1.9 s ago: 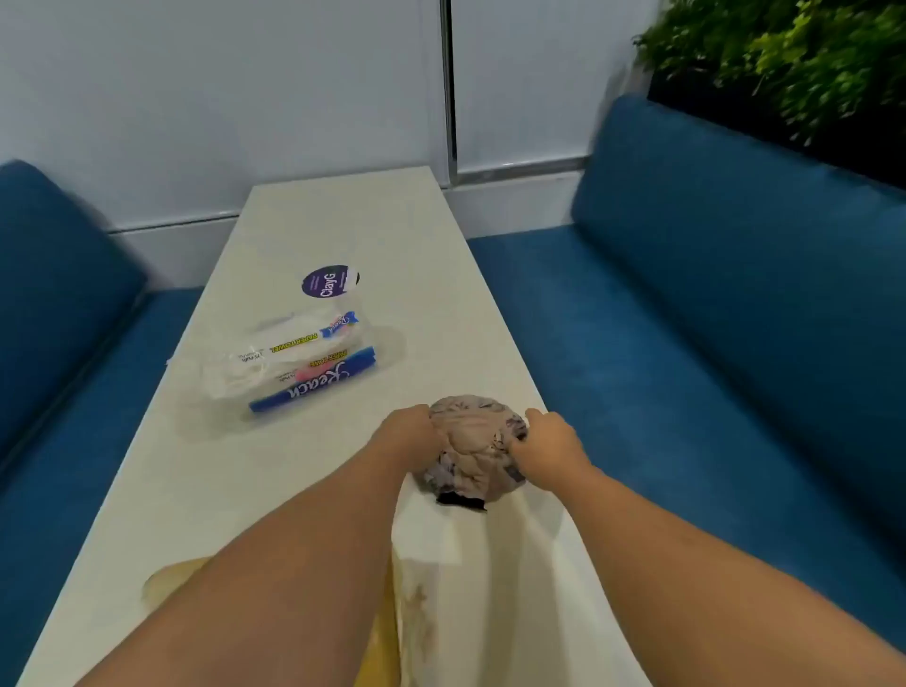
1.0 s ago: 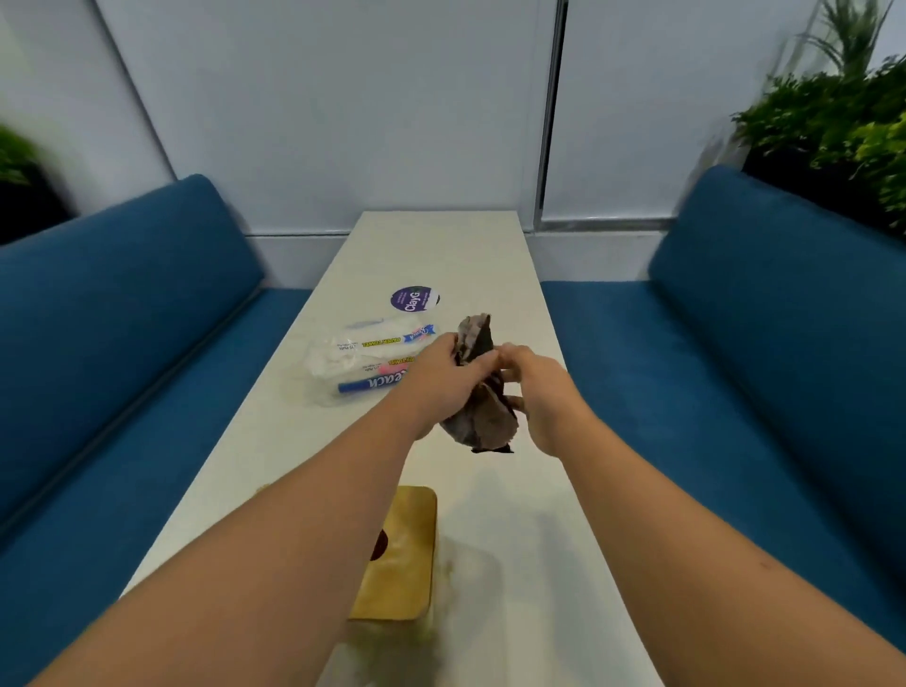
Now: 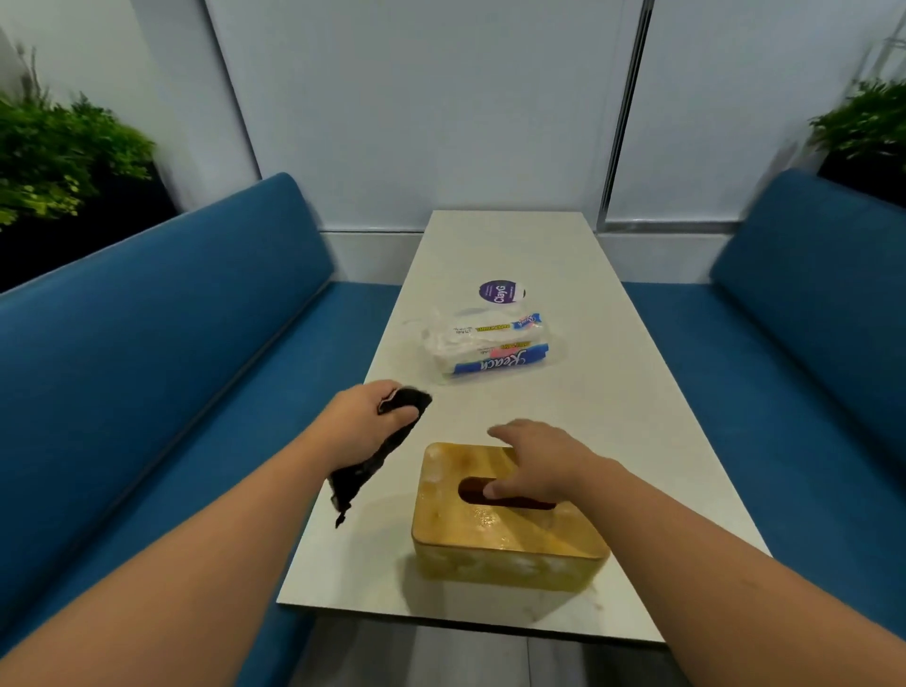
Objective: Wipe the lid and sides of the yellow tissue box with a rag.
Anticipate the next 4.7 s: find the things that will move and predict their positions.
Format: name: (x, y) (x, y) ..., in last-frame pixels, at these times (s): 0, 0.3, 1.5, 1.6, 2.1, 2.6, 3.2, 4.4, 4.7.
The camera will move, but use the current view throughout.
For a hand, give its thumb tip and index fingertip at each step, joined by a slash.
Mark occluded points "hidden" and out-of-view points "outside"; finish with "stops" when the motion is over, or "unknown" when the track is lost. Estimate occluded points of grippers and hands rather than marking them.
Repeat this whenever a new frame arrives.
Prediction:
grey and black rag: (371, 453) (415, 440) (391, 446) (391, 451) (385, 454) (390, 452) (403, 451) (384, 475) (381, 472)
left hand: (412, 405)/(408, 405) (425, 434)/(439, 428) (409, 440)/(447, 433) (405, 453)/(445, 446) (399, 457)/(437, 445) (405, 447)/(443, 435) (444, 458)/(470, 446) (413, 474)/(451, 466) (414, 470)/(445, 463)
right hand: (481, 488)/(486, 424) (479, 483)/(480, 441) (474, 478)/(478, 446) (475, 479)/(477, 446) (472, 475)/(474, 437) (478, 559)/(482, 442) stops

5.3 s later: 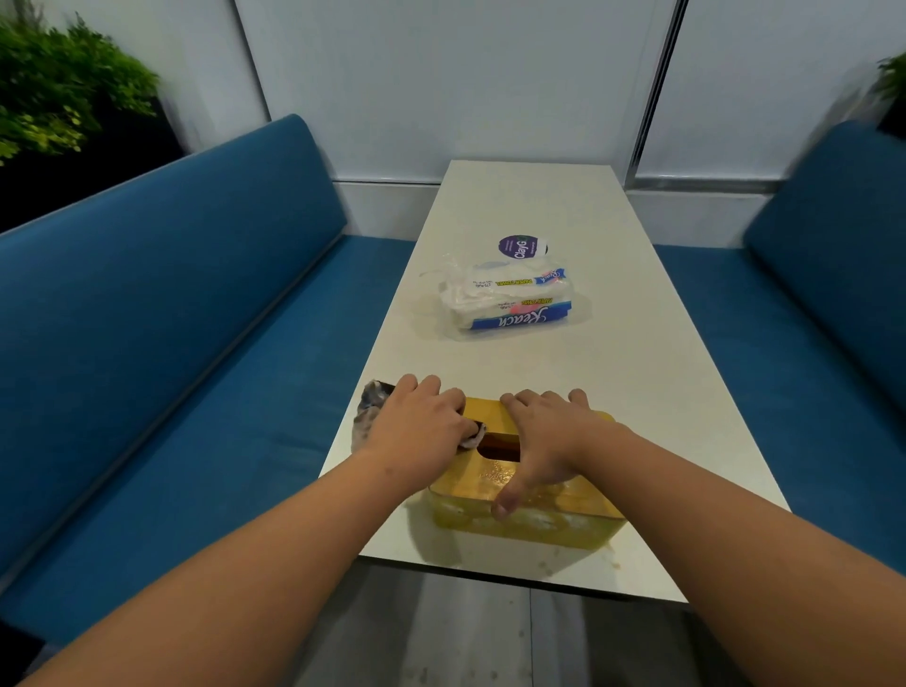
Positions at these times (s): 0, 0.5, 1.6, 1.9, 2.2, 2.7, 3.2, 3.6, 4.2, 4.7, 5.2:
grey and black rag: (403, 418) (388, 423) (403, 465) (415, 457) (412, 457) (438, 444) (422, 443) (414, 446) (434, 454) (446, 448) (447, 459)
left hand: (468, 422)/(484, 415) (420, 421)/(462, 416) (414, 493)/(459, 489) (451, 471)/(487, 468) (448, 461)/(486, 455) (504, 459)/(516, 452) (473, 454)/(495, 451) (437, 480)/(472, 481) (460, 484)/(497, 489) (494, 461)/(516, 460) (495, 486)/(502, 499)
right hand: (492, 512)/(497, 395) (492, 512)/(497, 395) (491, 512)/(498, 396) (491, 512)/(498, 397) (491, 511)/(497, 395) (530, 522)/(521, 396) (531, 522)/(519, 400) (531, 520)/(518, 399) (536, 521)/(523, 391) (582, 522)/(561, 403) (582, 524)/(560, 403)

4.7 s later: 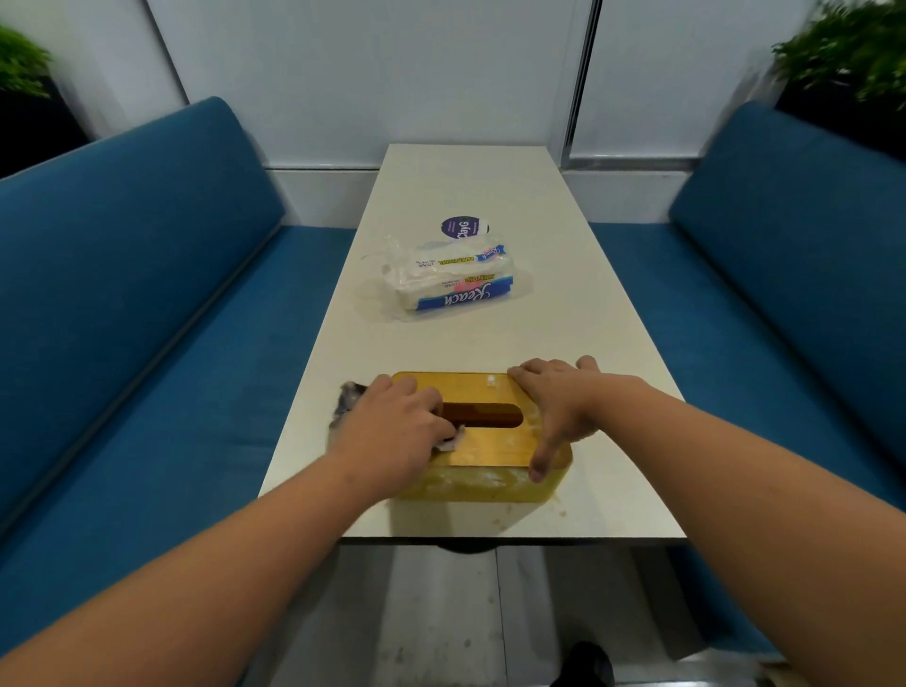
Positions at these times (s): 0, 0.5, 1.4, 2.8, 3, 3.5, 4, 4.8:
grey and black rag: (394, 421) (395, 430) (422, 389) (520, 369) (515, 374) (508, 375) (522, 370) (476, 381)
left hand: (441, 427)/(463, 425) (442, 450)/(451, 463) (427, 314)/(431, 311) (459, 404)/(452, 362) stops
right hand: (526, 475)/(504, 370) (527, 476)/(503, 369) (467, 343)/(489, 307) (521, 364)/(491, 362) (512, 371)/(482, 367) (499, 373)/(472, 369) (511, 372)/(487, 363) (460, 386)/(437, 377)

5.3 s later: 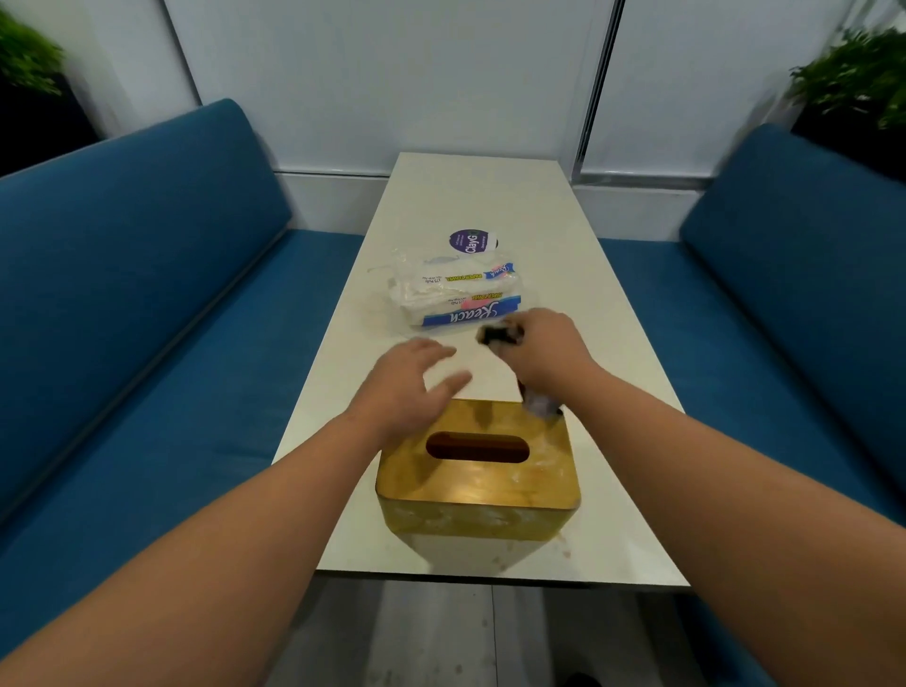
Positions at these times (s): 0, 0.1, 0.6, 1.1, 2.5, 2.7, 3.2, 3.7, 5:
grey and black rag: (529, 371) (507, 362) (477, 405) (492, 409) (549, 428) (543, 421) (541, 424) (530, 438) (494, 416)
left hand: (469, 368)/(456, 344) (466, 298)/(485, 316) (481, 397)/(509, 393) (494, 399)/(524, 395) (550, 417)/(576, 425) (547, 410)/(572, 417) (538, 414)/(570, 422) (523, 425)/(556, 435) (487, 412)/(520, 412)
right hand: (488, 338)/(492, 333) (488, 266)/(477, 309) (521, 443)/(549, 388) (521, 445)/(531, 412) (546, 510)/(540, 403) (545, 510)/(542, 406) (547, 510)/(544, 404) stops

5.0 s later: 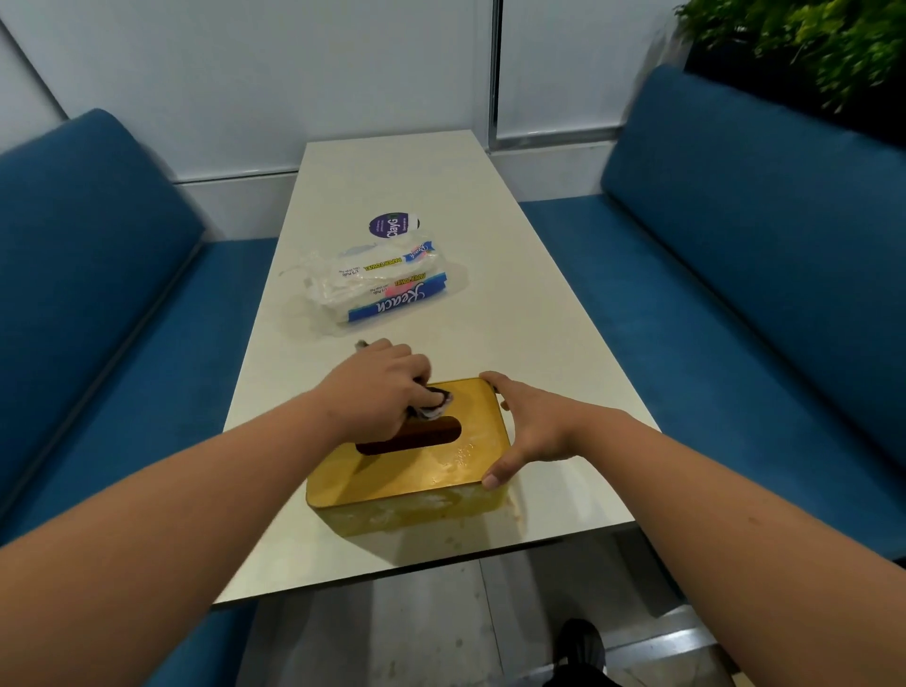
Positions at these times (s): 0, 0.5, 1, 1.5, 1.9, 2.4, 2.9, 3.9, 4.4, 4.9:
grey and black rag: (422, 401) (469, 392) (438, 383) (454, 351) (537, 384) (505, 419) (505, 416) (534, 462) (494, 462) (508, 465)
left hand: (413, 399)/(448, 391) (473, 386)/(498, 380) (437, 379)/(462, 372) (461, 270)/(459, 277) (477, 334)/(472, 336) (437, 515)/(435, 383) stops
right hand: (480, 480)/(475, 374) (481, 481)/(475, 377) (479, 482)/(473, 378) (444, 303)/(442, 299) (501, 339)/(502, 327) (495, 417)/(474, 400) (491, 409)/(479, 398) (496, 447)/(492, 434) (458, 443)/(464, 437) (472, 451)/(480, 451)

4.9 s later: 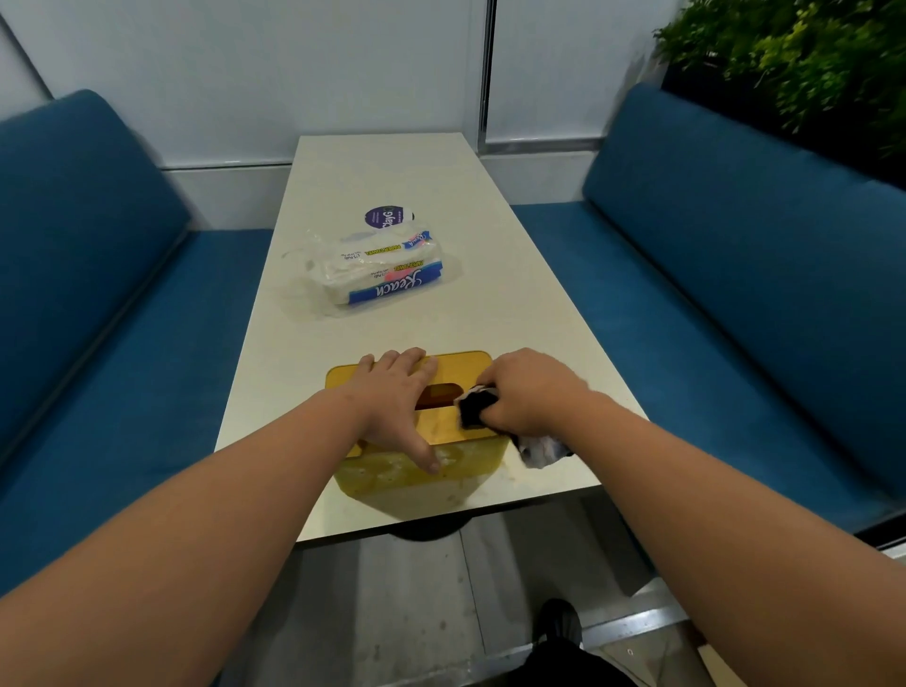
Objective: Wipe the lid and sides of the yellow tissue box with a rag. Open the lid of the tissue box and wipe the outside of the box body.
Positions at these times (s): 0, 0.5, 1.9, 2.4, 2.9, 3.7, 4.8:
grey and black rag: (510, 422) (485, 431) (493, 398) (403, 328) (365, 378) (304, 452) (307, 457)
yellow wooden tissue box lid with slot: (420, 402) (420, 402) (420, 402) (420, 402) (420, 402) (405, 398) (557, 419)
left hand: (439, 465)/(439, 357) (438, 465)/(439, 357) (440, 465)/(438, 357) (400, 267)/(396, 268) (367, 375)/(390, 362) (321, 396)/(321, 401) (328, 394)/(321, 409)
right hand: (476, 410)/(484, 410) (456, 428)/(465, 422) (468, 386)/(468, 384) (413, 256)/(379, 287) (442, 390)/(432, 361) (391, 384)/(375, 348) (556, 402)/(593, 406)

